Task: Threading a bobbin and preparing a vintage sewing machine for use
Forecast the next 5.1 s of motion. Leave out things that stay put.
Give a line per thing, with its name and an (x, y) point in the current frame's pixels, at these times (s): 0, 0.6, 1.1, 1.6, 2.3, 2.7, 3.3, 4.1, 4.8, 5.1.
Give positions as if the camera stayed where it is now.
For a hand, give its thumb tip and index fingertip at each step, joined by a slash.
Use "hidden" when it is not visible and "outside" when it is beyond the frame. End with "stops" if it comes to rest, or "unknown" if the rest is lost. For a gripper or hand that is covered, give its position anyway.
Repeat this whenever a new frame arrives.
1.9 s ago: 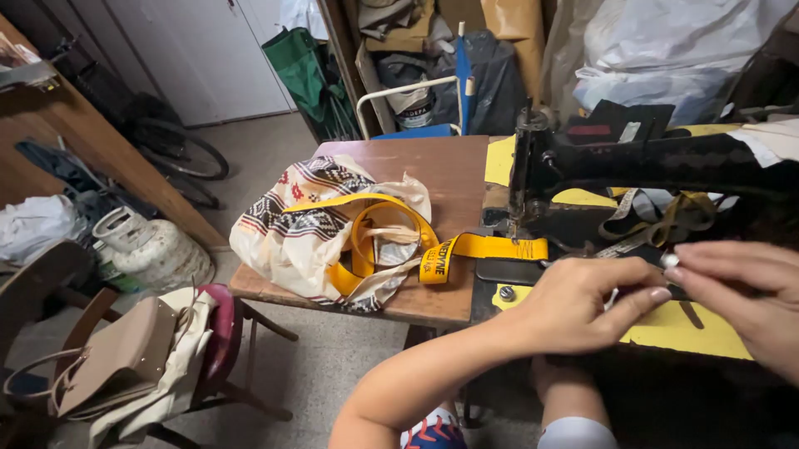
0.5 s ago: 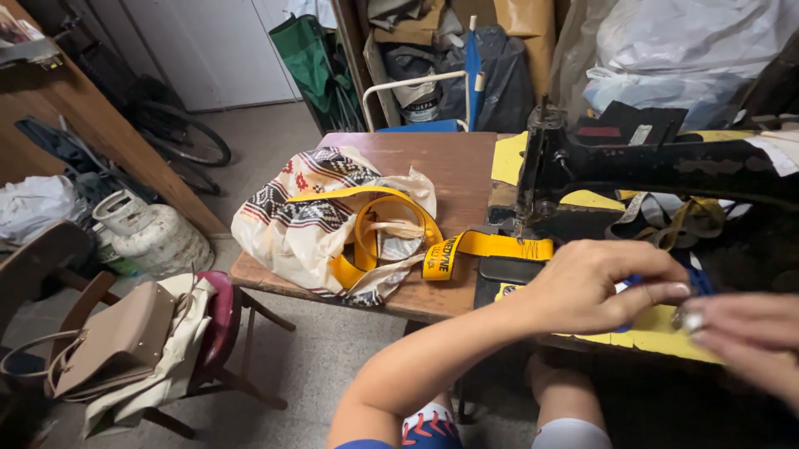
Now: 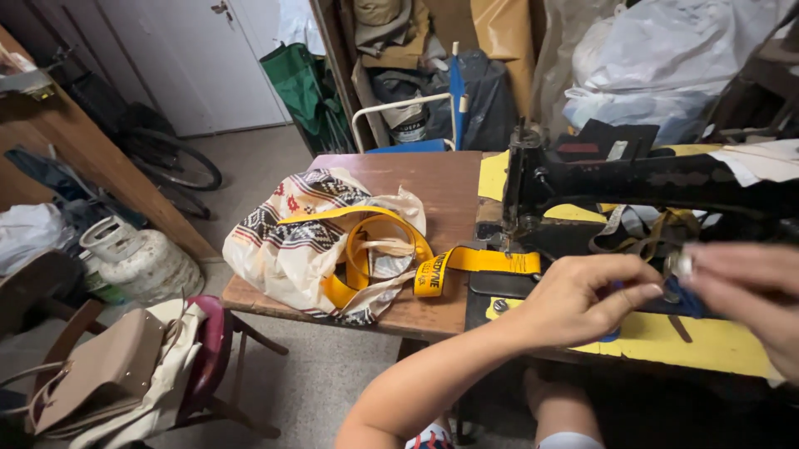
small metal bobbin with white thread: (679, 264) (658, 314) (695, 268) (693, 235) (666, 282) (659, 304) (700, 232) (674, 320) (686, 291) (677, 317)
left hand: (653, 292)/(659, 290) (655, 280)/(659, 276) (670, 269)/(672, 271) (672, 295)/(676, 287) (657, 259)/(662, 256) (655, 258)/(660, 257) (675, 274)/(680, 269) (673, 274)/(678, 269) (677, 274)/(685, 274) (681, 279)/(687, 275)
right hand: (695, 287)/(693, 257) (670, 328)/(657, 311) (711, 291)/(694, 258) (696, 239)/(700, 224) (677, 305)/(663, 288) (678, 319)/(662, 308) (706, 245)/(701, 233) (691, 348)/(673, 323) (718, 321)/(694, 296) (689, 336)/(681, 317)

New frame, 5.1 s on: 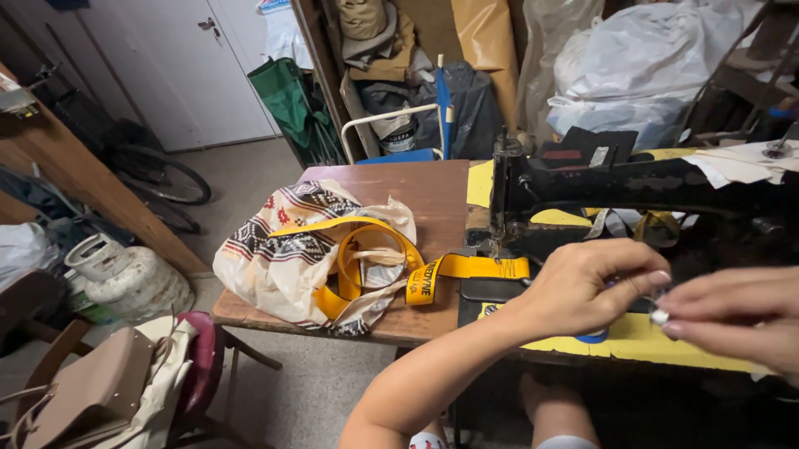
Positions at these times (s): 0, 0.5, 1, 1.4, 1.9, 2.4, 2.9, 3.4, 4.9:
small metal bobbin with white thread: (659, 317) (693, 230) (679, 226) (679, 221) (644, 317) (667, 255) (772, 233) (719, 259) (643, 356)
left hand: (660, 280)/(666, 276) (667, 273)/(669, 274) (664, 284)/(667, 280) (657, 277)/(661, 272) (641, 284)/(645, 281) (635, 283)/(641, 286) (613, 311)/(615, 320) (731, 316)/(732, 179) (646, 307)/(653, 305)
right hand: (671, 335)/(663, 317) (715, 255)/(698, 226) (693, 250)/(684, 230) (689, 241)/(689, 217) (656, 328)/(644, 323) (695, 269)/(681, 252) (751, 255)/(755, 227) (752, 279)/(734, 252) (659, 377)/(647, 359)

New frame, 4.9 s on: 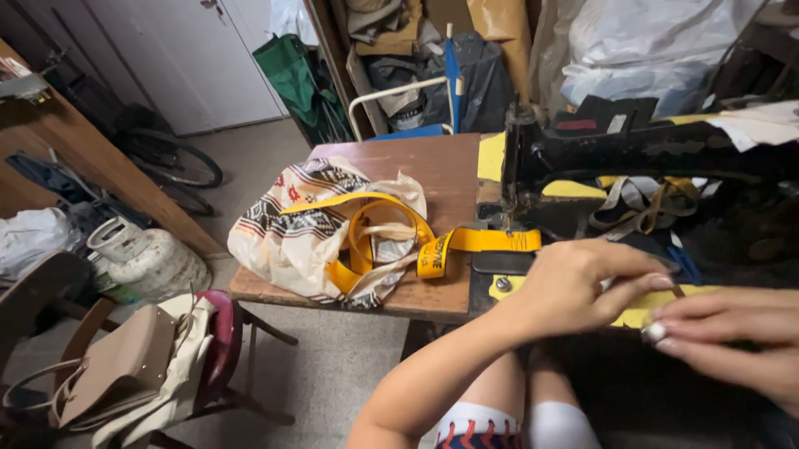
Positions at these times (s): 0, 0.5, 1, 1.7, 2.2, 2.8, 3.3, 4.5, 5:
small metal bobbin with white thread: (654, 332) (687, 289) (706, 239) (740, 184) (718, 211) (691, 242) (699, 198) (712, 248) (690, 251)
left hand: (659, 283)/(667, 280) (662, 275)/(671, 276) (680, 290)/(688, 292) (699, 226)/(703, 230) (697, 236)/(701, 231) (684, 226)/(697, 216) (683, 256)/(678, 253) (661, 267)/(686, 261) (643, 262)/(673, 250)
right hand: (670, 353)/(658, 335) (717, 315)/(692, 291) (714, 254)/(714, 242) (753, 224)/(737, 189) unknown

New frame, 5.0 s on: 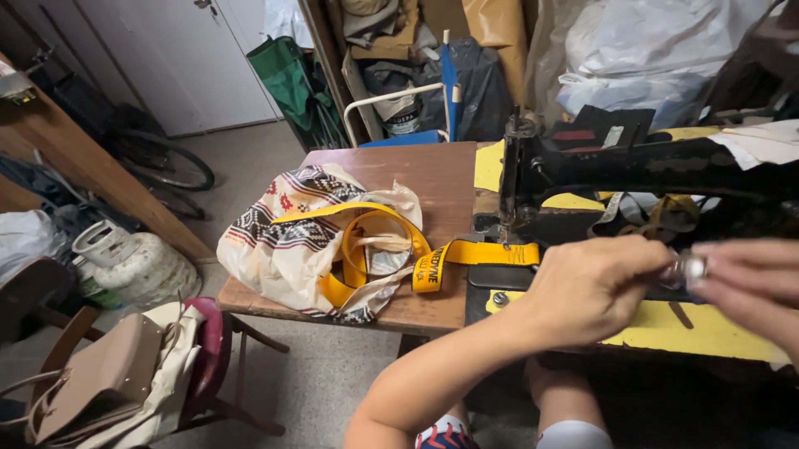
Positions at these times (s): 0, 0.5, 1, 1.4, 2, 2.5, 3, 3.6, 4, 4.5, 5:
small metal bobbin with white thread: (690, 268) (703, 247) (687, 252) (687, 262) (686, 318) (703, 319) (716, 265) (681, 323) (679, 330) (685, 333) (712, 260)
left hand: (643, 280)/(675, 270) (650, 288)/(679, 278) (651, 294)/(684, 288) (654, 291)/(685, 281) (675, 293)/(693, 290) (673, 271)/(682, 265) (690, 299)/(701, 293) (682, 292)/(692, 288) (690, 297)/(693, 293) (682, 305)/(690, 302) (680, 302)/(691, 302)
right hand: (705, 302)/(691, 260) (713, 286)/(704, 248) (705, 277)/(694, 260) (698, 286)/(692, 269) (699, 336)/(689, 311) (724, 337)/(703, 307) (723, 302)/(708, 267) (705, 331)/(693, 317) (702, 338)/(689, 321) (706, 350)/(691, 331) (723, 295)/(714, 274)

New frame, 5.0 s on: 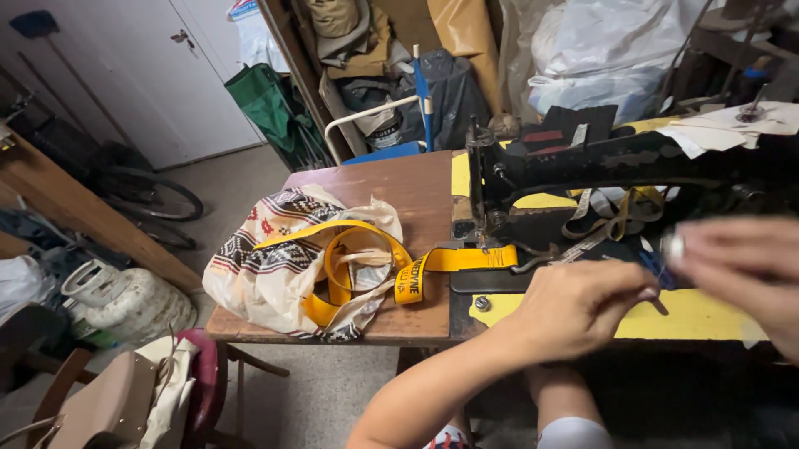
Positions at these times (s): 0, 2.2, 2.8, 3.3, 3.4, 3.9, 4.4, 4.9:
small metal bobbin with white thread: (673, 248) (670, 241) (635, 333) (659, 204) (643, 207) (613, 233) (645, 275) (612, 268)
left hand: (643, 292)/(654, 291) (631, 304)/(639, 296) (611, 300)/(616, 298) (587, 308)/(598, 310) (590, 313)/(599, 315) (479, 209)/(429, 174) (599, 285)/(610, 256) (576, 362)/(561, 375)
right hand: (687, 281)/(676, 261) (688, 262)/(678, 237) (652, 345)/(635, 322) (685, 223)/(663, 202) (665, 216)/(653, 198) (632, 247)/(628, 228) (673, 301)/(652, 272) (633, 275)/(635, 261)

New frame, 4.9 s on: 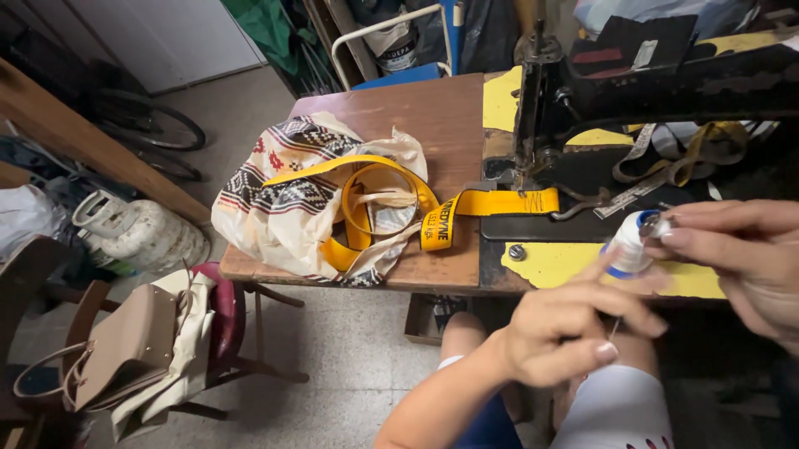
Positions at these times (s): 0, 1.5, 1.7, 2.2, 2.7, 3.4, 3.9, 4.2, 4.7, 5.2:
small metal bobbin with white thread: (657, 228) (654, 258) (695, 200) (734, 133) (714, 174) (757, 214) (733, 217) (707, 245) (770, 151) (749, 133)
left hand: (614, 345)/(590, 354) (651, 237)/(653, 237) (677, 218)/(679, 219) (719, 200)/(715, 199) (722, 190)/(712, 191) (700, 204)/(706, 204) (721, 214)/(725, 211) (718, 206)/(718, 204) (747, 195)/(748, 191) (748, 188)/(750, 176)
right hand: (681, 238)/(687, 222) (666, 271)/(661, 255) (707, 216)/(706, 191) (737, 157)/(744, 133) (720, 183)/(725, 165) (774, 232)/(753, 202) (750, 248)/(733, 220) (723, 253)/(718, 232) (771, 180)/(768, 150) (756, 152)/(763, 132)

